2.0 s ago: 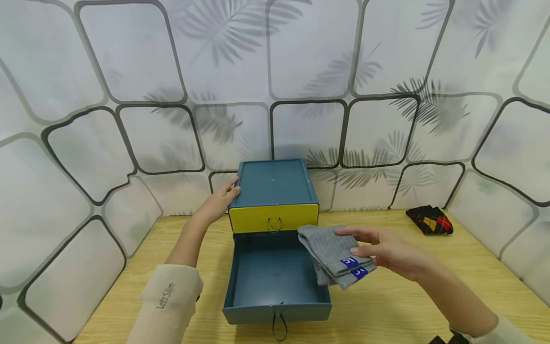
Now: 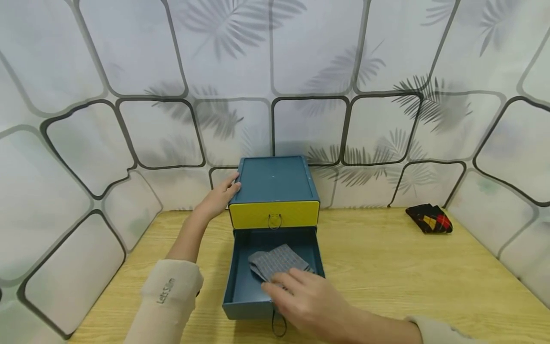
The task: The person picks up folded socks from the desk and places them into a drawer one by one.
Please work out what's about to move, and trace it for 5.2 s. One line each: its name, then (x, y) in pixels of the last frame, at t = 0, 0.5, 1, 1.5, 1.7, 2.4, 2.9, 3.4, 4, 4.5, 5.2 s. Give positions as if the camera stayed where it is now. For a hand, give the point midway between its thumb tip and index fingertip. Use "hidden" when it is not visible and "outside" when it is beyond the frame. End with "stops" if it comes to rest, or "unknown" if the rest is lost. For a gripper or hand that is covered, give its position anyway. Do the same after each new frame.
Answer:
blue drawer with loop handle: (277, 278) (277, 278) (277, 277) (278, 263) (277, 257) (275, 241) stops
yellow drawer with loop handle: hidden hidden hidden hidden hidden (274, 261) (274, 261) (275, 260) (276, 264) (276, 274) (276, 288)
right hand: (267, 293) (272, 336) (274, 332) (282, 299) (282, 287) (277, 252) (275, 253) (277, 267) (276, 274) (275, 296) (271, 333)

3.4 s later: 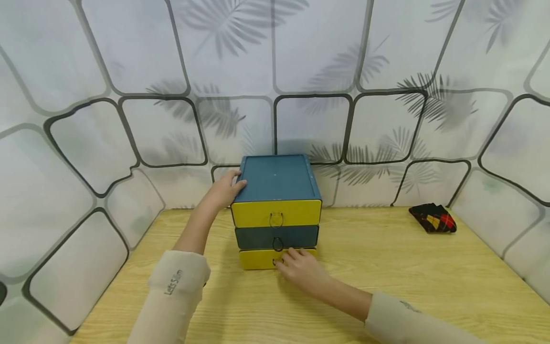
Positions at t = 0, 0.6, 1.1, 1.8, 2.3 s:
yellow drawer with loop handle: (277, 259) (278, 263) (278, 272) (277, 287) (278, 294)
right hand: (279, 266) (277, 273) (276, 295) (272, 332) outside

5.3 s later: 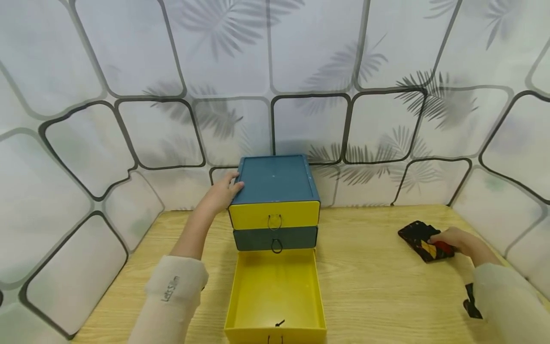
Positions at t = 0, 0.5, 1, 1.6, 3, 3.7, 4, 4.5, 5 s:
black argyle folded socks: hidden (425, 242) (415, 244) (402, 246) (312, 284) (285, 293) stops

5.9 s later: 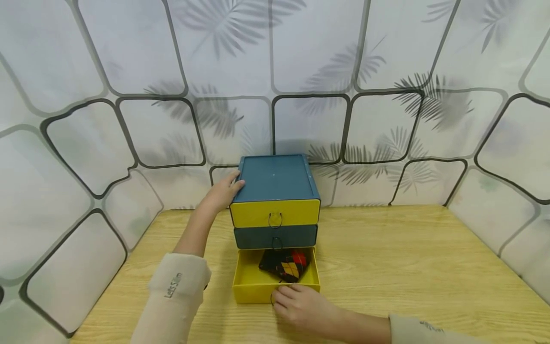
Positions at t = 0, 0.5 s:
right hand: (276, 305) (279, 283)

